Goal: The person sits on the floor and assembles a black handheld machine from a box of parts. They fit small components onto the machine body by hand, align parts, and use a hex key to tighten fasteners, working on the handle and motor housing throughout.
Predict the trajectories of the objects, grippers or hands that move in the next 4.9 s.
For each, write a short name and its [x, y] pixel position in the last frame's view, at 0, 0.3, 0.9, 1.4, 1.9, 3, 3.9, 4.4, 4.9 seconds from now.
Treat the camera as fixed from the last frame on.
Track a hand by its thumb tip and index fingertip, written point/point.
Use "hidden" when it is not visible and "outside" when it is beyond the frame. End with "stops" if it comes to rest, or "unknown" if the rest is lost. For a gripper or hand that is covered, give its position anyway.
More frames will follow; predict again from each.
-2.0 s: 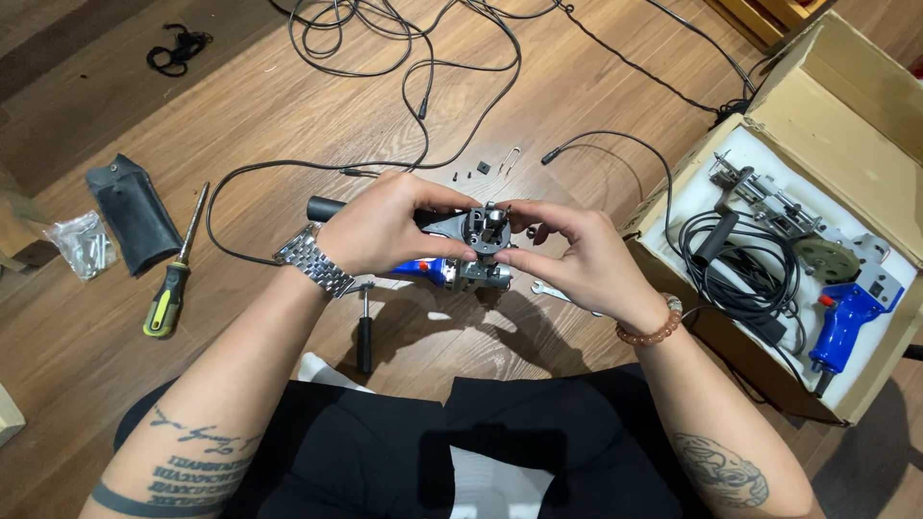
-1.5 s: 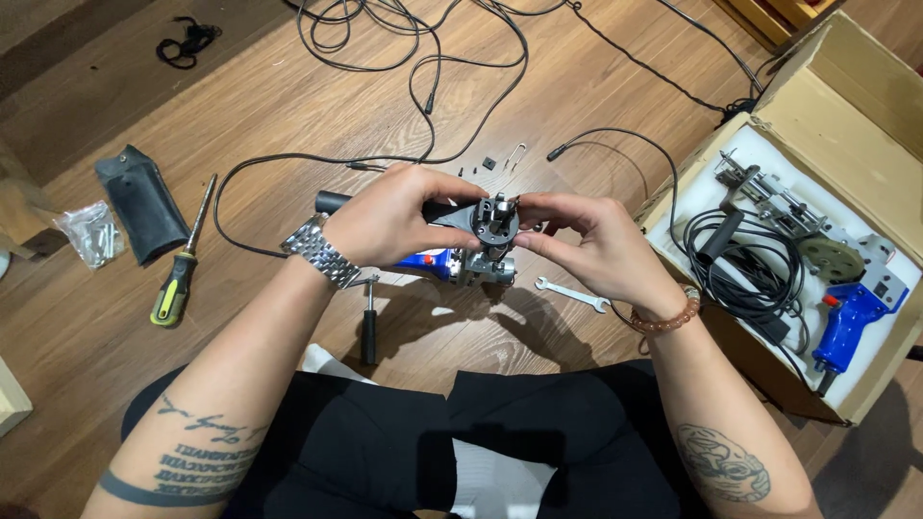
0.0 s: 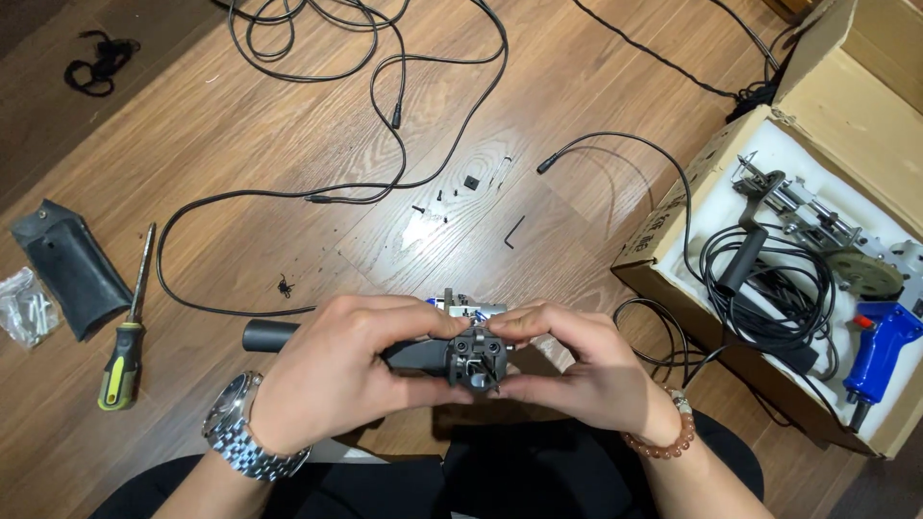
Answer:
tufting gun with black side handle and blue grip: [473, 350] [475, 353] [472, 358] [470, 361] [469, 367] [467, 352] [474, 328] [470, 326] [470, 335]
small black screw: [444, 221] [444, 221] [444, 221] [444, 221] [444, 221] [444, 221] [454, 205] [468, 202] [499, 273]
left hand: [471, 399]/[468, 337] [467, 405]/[476, 334] [464, 408]/[470, 334] [466, 407]/[469, 344] [461, 411]/[469, 352] [459, 394]/[461, 317] [463, 365]/[463, 296] [462, 364]/[462, 299] [454, 371]/[464, 310]
right hand: [500, 396]/[497, 332] [495, 383]/[494, 331] [495, 389]/[494, 336] [496, 389]/[500, 344] [492, 388]/[498, 343] [455, 211]/[452, 204] [465, 201]/[461, 188] [469, 195]/[472, 189] [529, 283]/[514, 256]

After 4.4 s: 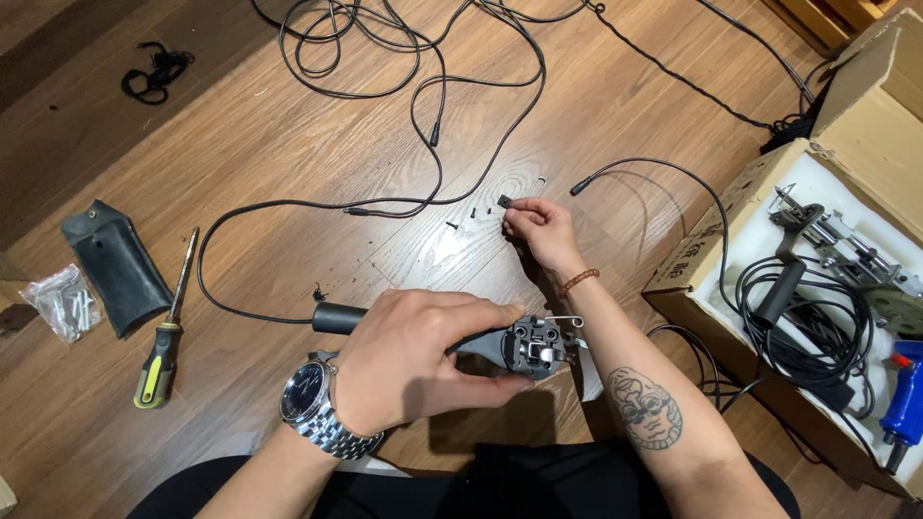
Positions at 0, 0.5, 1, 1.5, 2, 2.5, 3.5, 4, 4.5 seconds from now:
black L-shaped hex key: [549, 254] [549, 254] [549, 254] [549, 254] [549, 254] [549, 254] [590, 318] [581, 329] hidden
small black screw: [506, 219] [573, 298] [562, 332] [558, 336] hidden hidden hidden hidden hidden
left hand: [523, 383]/[523, 319] [516, 390]/[524, 329] [531, 390]/[526, 319] [531, 384]/[528, 317] [536, 389]/[530, 318] stops
right hand: [507, 213]/[510, 207] [597, 307]/[583, 280] [583, 364]/[563, 336] [581, 362]/[553, 337] [586, 367]/[560, 344] [595, 234]/[584, 222] [597, 334]/[589, 302] [593, 349]/[590, 320] [599, 365]/[561, 325]

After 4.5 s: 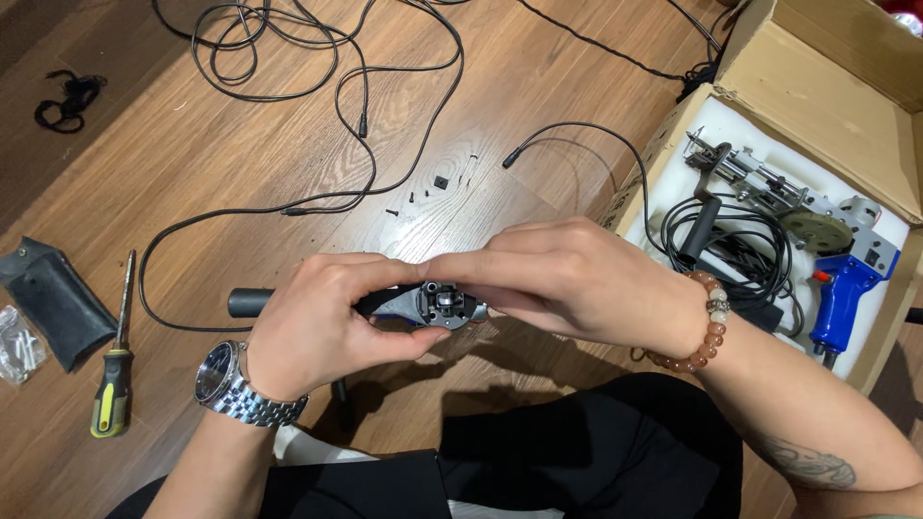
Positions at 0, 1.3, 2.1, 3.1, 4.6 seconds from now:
black L-shaped hex key: hidden hidden [466, 283] [470, 264] [462, 284]
right hand: [473, 297]/[429, 264] [479, 317]/[456, 282] [479, 290]/[460, 272] [465, 295]/[474, 278] [471, 288]/[452, 279]

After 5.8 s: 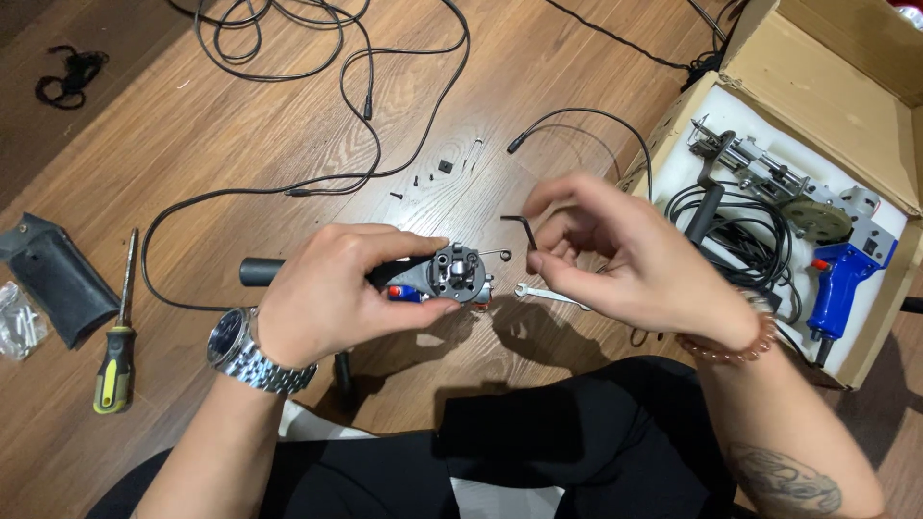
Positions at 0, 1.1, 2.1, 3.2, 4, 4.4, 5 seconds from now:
tufting gun with black side handle and blue grip: [454, 274] [442, 304] [447, 275] [451, 269] [450, 273] [454, 277] [456, 267]
black L-shaped hex key: [525, 228] [475, 247] [478, 237] [479, 232] [478, 232] [481, 227] [485, 217]
left hand: [455, 310]/[445, 247] [427, 326]/[430, 251] [446, 335]/[431, 277] [432, 337]/[426, 239] [437, 332]/[422, 271] [460, 360]/[440, 335] [481, 303]/[470, 235]
right hand: [538, 266]/[528, 224] [450, 318]/[448, 272] [454, 310]/[455, 262] [456, 307]/[457, 255] [458, 305]/[457, 255] [461, 304]/[462, 248] [472, 303]/[464, 234]

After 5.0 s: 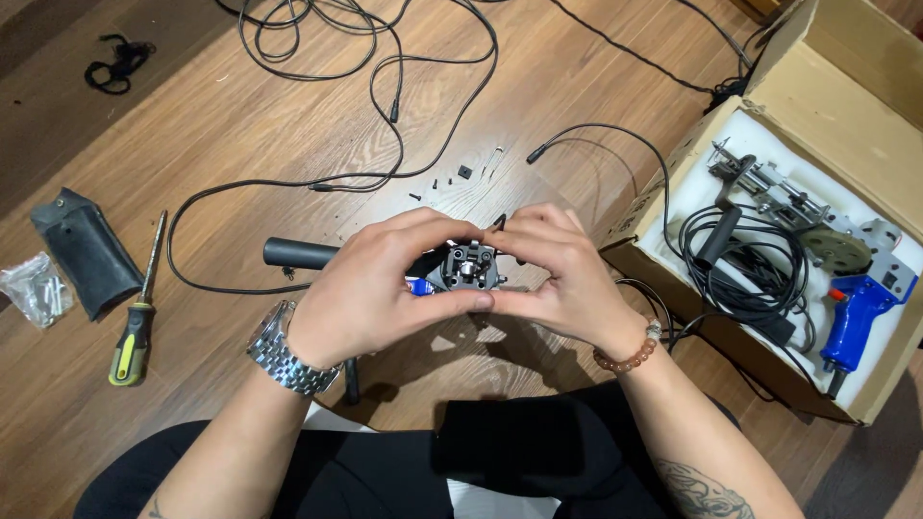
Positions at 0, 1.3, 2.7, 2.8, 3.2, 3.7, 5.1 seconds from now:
black L-shaped hex key: [499, 222] [504, 247] hidden hidden [471, 254] [480, 258] [482, 254]
right hand: [480, 305]/[477, 238] [532, 264]/[512, 246] [506, 264]/[464, 231] [495, 274]/[475, 252] [480, 274]/[481, 266] [497, 257]/[492, 244] [497, 263]/[487, 249]

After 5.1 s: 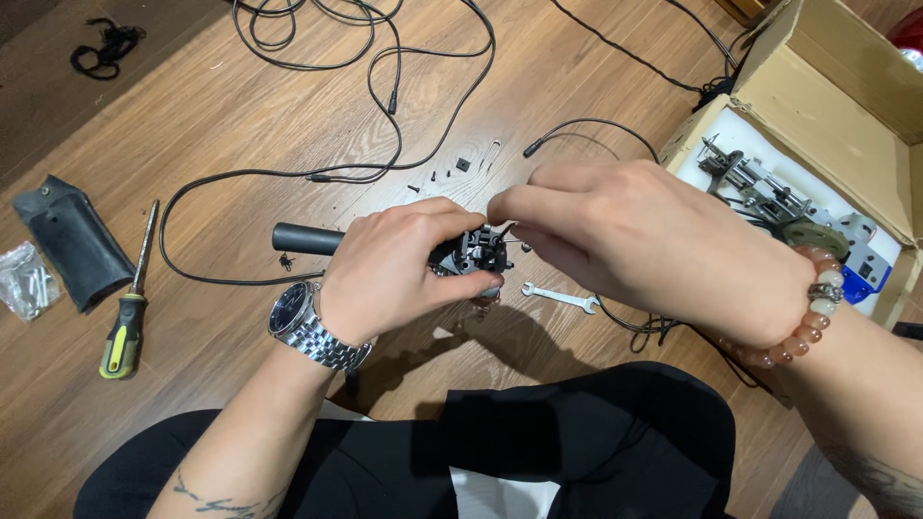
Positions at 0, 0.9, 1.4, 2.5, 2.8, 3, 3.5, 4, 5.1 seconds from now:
black L-shaped hex key: [505, 229] [500, 234] hidden [501, 234] [494, 224] [491, 221] hidden hidden [496, 210]
right hand: [520, 237]/[509, 225] [604, 218]/[506, 221] [570, 218]/[576, 239] [511, 243]/[513, 235] [503, 237]/[514, 237] [499, 229]/[520, 237] [500, 222]/[512, 245] [499, 223]/[511, 246] [491, 216]/[496, 218]

